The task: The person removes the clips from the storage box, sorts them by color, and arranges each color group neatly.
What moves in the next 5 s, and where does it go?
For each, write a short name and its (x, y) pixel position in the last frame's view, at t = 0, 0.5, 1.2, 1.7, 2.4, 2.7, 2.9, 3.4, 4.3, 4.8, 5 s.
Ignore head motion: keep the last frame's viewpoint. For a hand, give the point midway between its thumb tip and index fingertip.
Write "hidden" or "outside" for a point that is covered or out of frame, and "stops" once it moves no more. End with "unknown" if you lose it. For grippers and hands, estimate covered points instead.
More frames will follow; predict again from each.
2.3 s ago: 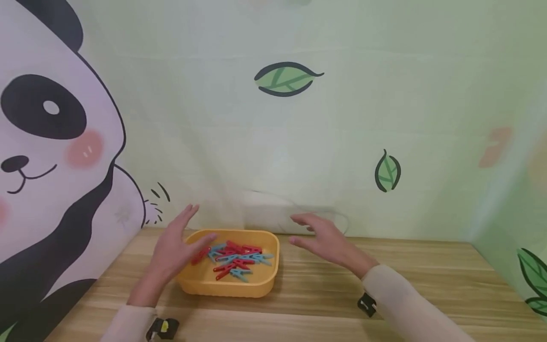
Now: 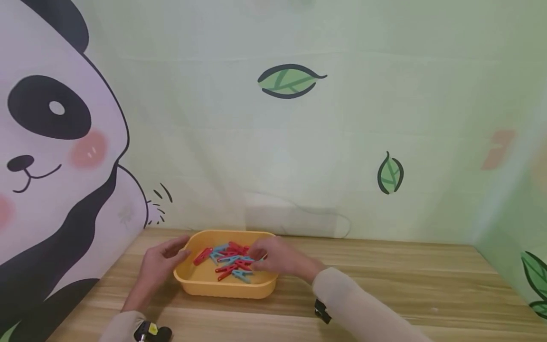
blue plastic clothespin: (243, 276) (243, 276) (238, 274) (241, 277) (237, 267) (242, 258) (251, 249) (275, 238) (298, 235) (305, 242) (307, 244)
right hand: (248, 256) (240, 264) (240, 268) (242, 269) (242, 262) (246, 255) (253, 248) (274, 238) (295, 234) (302, 241) (303, 243)

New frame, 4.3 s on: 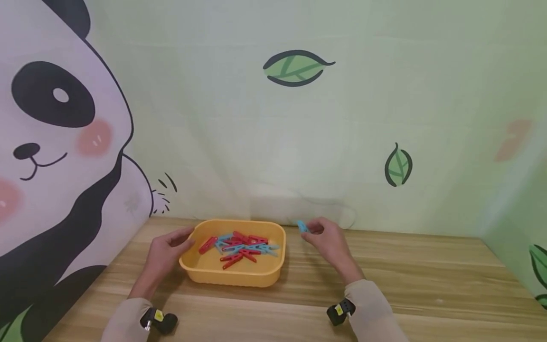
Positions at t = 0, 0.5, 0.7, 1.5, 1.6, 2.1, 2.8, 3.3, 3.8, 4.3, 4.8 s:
blue plastic clothespin: (303, 227) (310, 234) (312, 236) (312, 246) stops
right hand: (299, 226) (306, 233) (308, 235) (309, 241) (309, 242) (310, 242) (291, 224) (271, 224) (260, 232) (255, 237) (254, 240)

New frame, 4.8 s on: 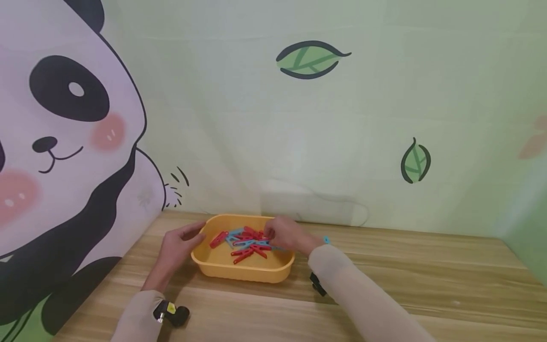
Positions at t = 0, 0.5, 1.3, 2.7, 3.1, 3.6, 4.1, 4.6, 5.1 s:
blue plastic clothespin: (263, 243) (263, 246) (263, 242) (298, 228) (317, 227) (334, 229) (343, 235) (346, 242) (347, 245)
right hand: (265, 236) (264, 242) (265, 238) (296, 228) (313, 226) (328, 229) (337, 235) (340, 240) (339, 242)

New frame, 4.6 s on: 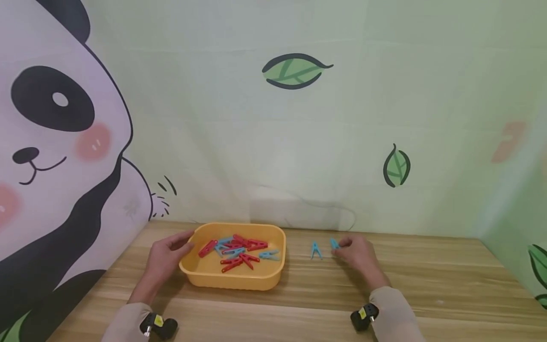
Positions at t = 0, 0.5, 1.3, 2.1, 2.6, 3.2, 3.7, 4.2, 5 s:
right hand: (328, 244) (328, 245) (326, 234) (294, 226) (275, 228) (266, 239) (262, 246) (261, 251) (257, 252)

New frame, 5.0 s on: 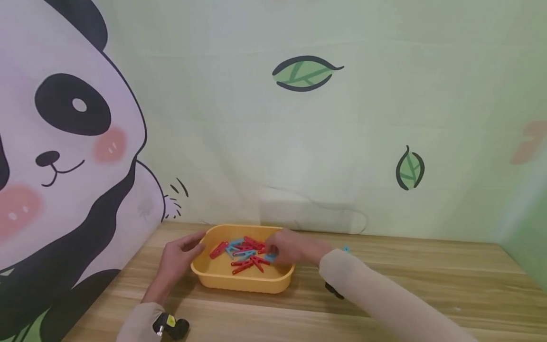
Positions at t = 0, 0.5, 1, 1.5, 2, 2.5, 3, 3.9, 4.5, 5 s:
blue plastic clothespin: (270, 257) (266, 252) (273, 246) (293, 240) (316, 229) (338, 226) (354, 229) (364, 237) (365, 245) (365, 247)
right hand: (267, 254) (264, 248) (270, 244) (288, 237) (310, 227) (330, 224) (344, 226) (355, 234) (356, 240) (355, 241)

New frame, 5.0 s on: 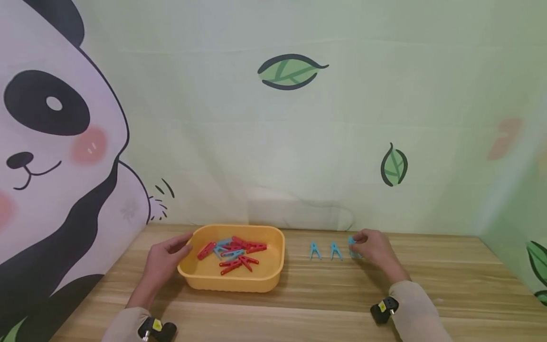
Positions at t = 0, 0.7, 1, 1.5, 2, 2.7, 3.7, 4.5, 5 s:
right hand: (343, 238) (341, 240) (342, 240) (339, 234) (313, 227) (276, 230) (245, 241) (236, 243) (233, 248)

